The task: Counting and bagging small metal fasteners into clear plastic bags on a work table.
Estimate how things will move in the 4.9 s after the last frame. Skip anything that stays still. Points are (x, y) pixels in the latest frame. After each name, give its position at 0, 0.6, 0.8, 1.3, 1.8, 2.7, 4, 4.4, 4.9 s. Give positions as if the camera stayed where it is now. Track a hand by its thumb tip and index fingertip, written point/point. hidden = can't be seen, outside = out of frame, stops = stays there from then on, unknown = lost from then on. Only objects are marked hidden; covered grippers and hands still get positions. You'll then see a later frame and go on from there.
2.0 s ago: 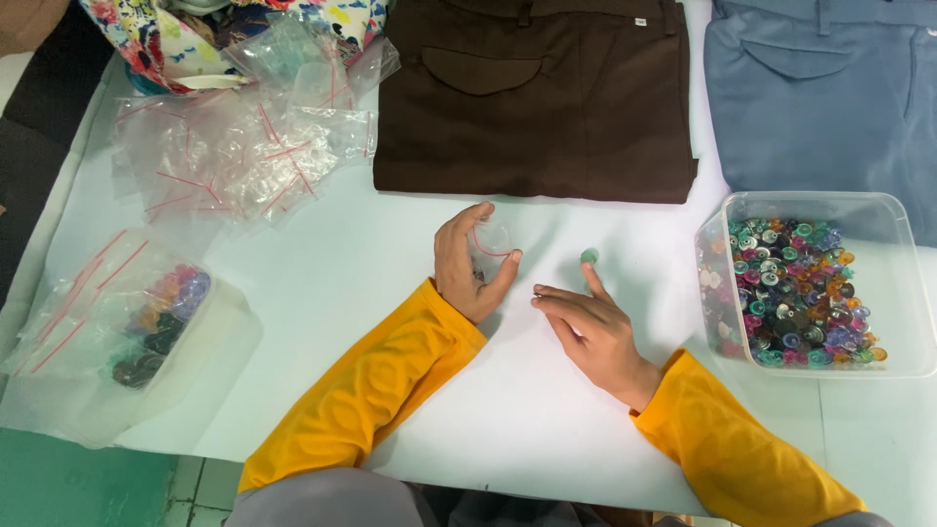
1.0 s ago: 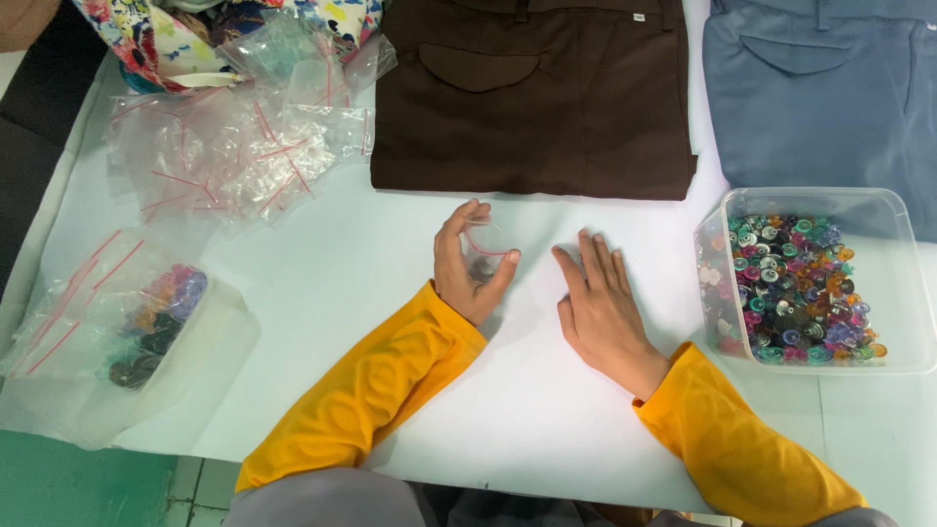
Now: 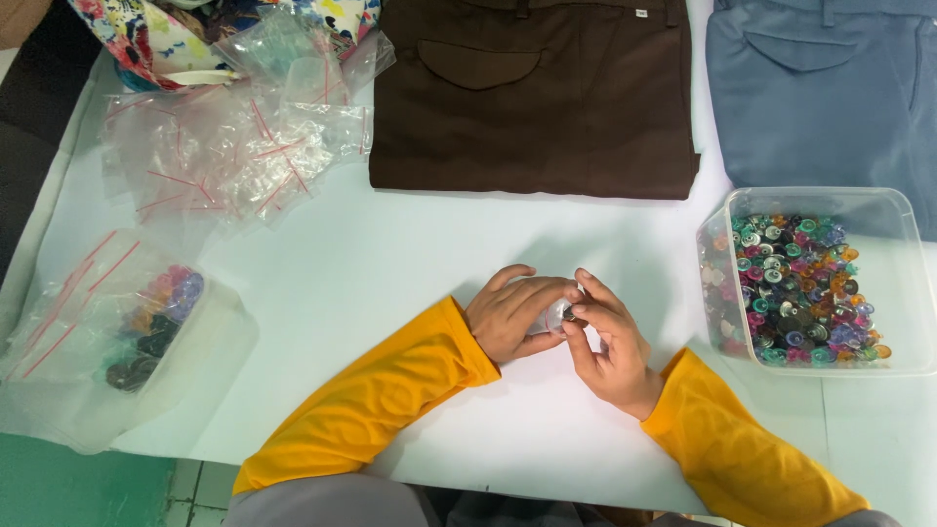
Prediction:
small clear zip bag of metal buttons: (550, 315) (519, 284) (527, 294) (574, 260) (566, 254) (558, 255) (574, 252) stops
left hand: (570, 331)/(572, 288) (551, 300)/(520, 255) (565, 317)/(527, 268) (551, 284)/(551, 270) (550, 279)/(545, 263) (549, 290)/(543, 270) (554, 289)/(554, 271) (554, 294)/(546, 288) (553, 287)/(541, 292)
right hand: (570, 321)/(579, 308) (543, 327)/(557, 277) (537, 318)/(548, 281) (584, 265)/(576, 271) (563, 273)/(569, 279) (560, 280)/(560, 266) (573, 267)/(571, 249) (564, 273)/(561, 270) (565, 274)/(562, 266)

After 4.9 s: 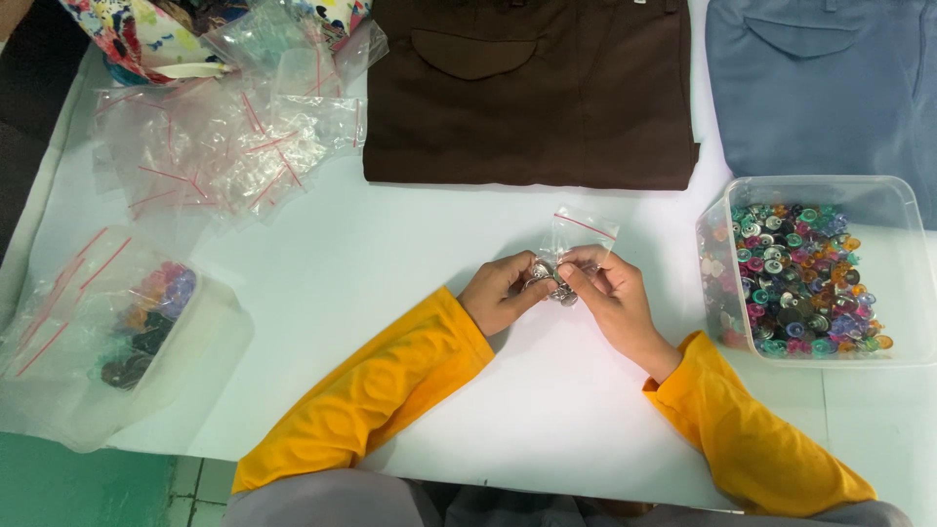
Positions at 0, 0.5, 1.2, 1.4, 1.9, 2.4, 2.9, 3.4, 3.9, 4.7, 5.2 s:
small clear zip bag of metal buttons: (571, 255) (565, 244) (547, 254) (559, 254) (552, 252) (570, 259) (576, 262) (572, 271) (579, 268) (565, 249) (555, 252)
left hand: (550, 283)/(538, 288) (545, 272)/(548, 261) (539, 269)/(542, 258) (545, 274)/(547, 250) (535, 266)/(534, 260) (557, 303)/(545, 273) (549, 290)/(545, 281) (547, 292)/(545, 280) (546, 278)/(547, 278) (541, 278)/(547, 255) (547, 279)/(536, 276)
right hand: (562, 270)/(559, 262) (556, 288)/(556, 250) (560, 283)/(558, 262) (555, 280)/(553, 268) (565, 271)/(558, 264) (565, 262)/(566, 255) (558, 272)/(563, 258) (560, 275)/(567, 267) (563, 270)/(578, 253) (554, 274)/(555, 264) (551, 289)/(553, 269)

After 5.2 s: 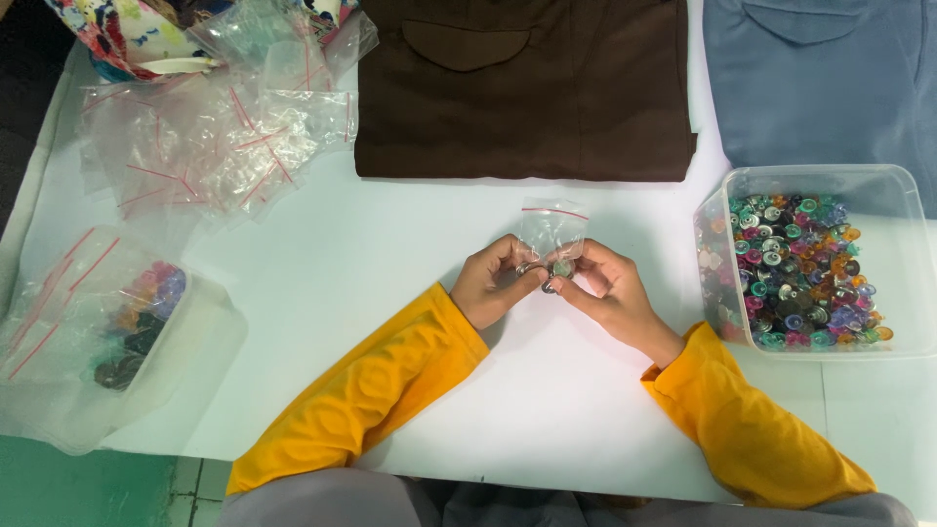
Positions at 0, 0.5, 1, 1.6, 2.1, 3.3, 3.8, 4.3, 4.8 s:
left hand: (544, 273)/(533, 271) (544, 267)/(539, 254) (549, 289)/(539, 253) (545, 288)/(541, 261) (549, 284)/(542, 259) (547, 287)/(544, 260) (534, 263)/(538, 260) stops
right hand: (548, 283)/(549, 263) (559, 276)/(553, 261) (555, 274)/(553, 262) (552, 275)/(551, 264) (562, 264)/(557, 260) (570, 256)/(565, 252) (566, 259)/(561, 258) (579, 249)/(569, 248) (564, 260)/(562, 252)

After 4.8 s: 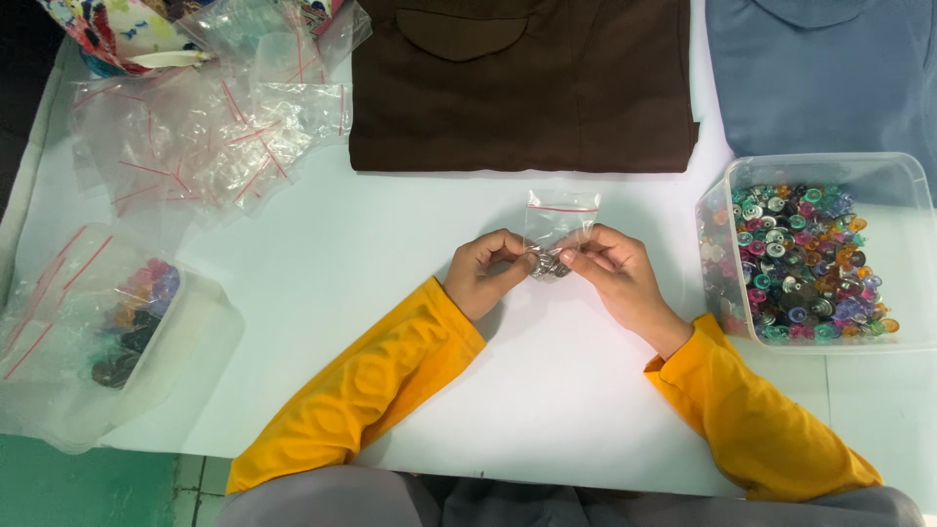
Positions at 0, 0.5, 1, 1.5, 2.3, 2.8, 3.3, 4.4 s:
small clear zip bag of metal buttons: (556, 236) (531, 222) (537, 232) (538, 234) (536, 238) (555, 240) (559, 248) (545, 279)
left hand: (533, 261)/(533, 257) (517, 239)/(515, 239) (536, 254)/(529, 248) (536, 255)/(531, 246) (531, 255)/(524, 258) (535, 250)/(528, 242) (531, 255)/(528, 252) (524, 244)/(522, 252)
right hand: (563, 255)/(561, 246) (554, 271)/(553, 231) (554, 270)/(553, 235) (561, 262)/(554, 227) (561, 251)/(548, 244) (567, 246)/(553, 236) (562, 251)/(556, 237) (571, 238)/(564, 257)

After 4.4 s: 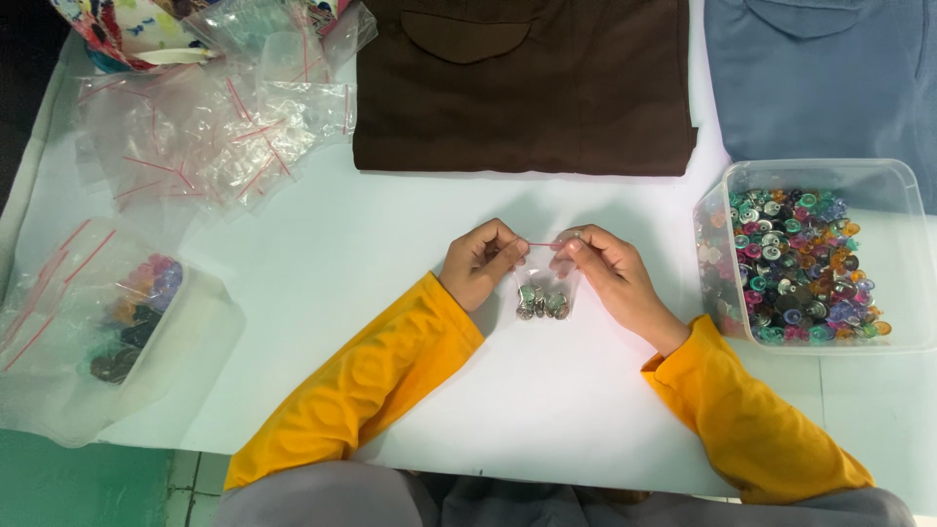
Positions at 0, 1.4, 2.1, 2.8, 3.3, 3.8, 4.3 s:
small clear zip bag of metal buttons: (545, 280) (543, 280) (542, 294) (538, 289) (521, 294) (431, 329) (178, 336)
left hand: (523, 245)/(521, 253) (525, 242)/(516, 257) (539, 260)/(528, 267) (535, 253)/(519, 266) (503, 262)/(491, 278) (399, 312)/(394, 309) (165, 354)/(149, 347)
right hand: (570, 239)/(563, 258) (572, 243)/(556, 251) (549, 264)/(550, 263) (560, 251)/(558, 258) (551, 262)/(549, 272) (452, 314)/(449, 309) (188, 314)/(188, 312)

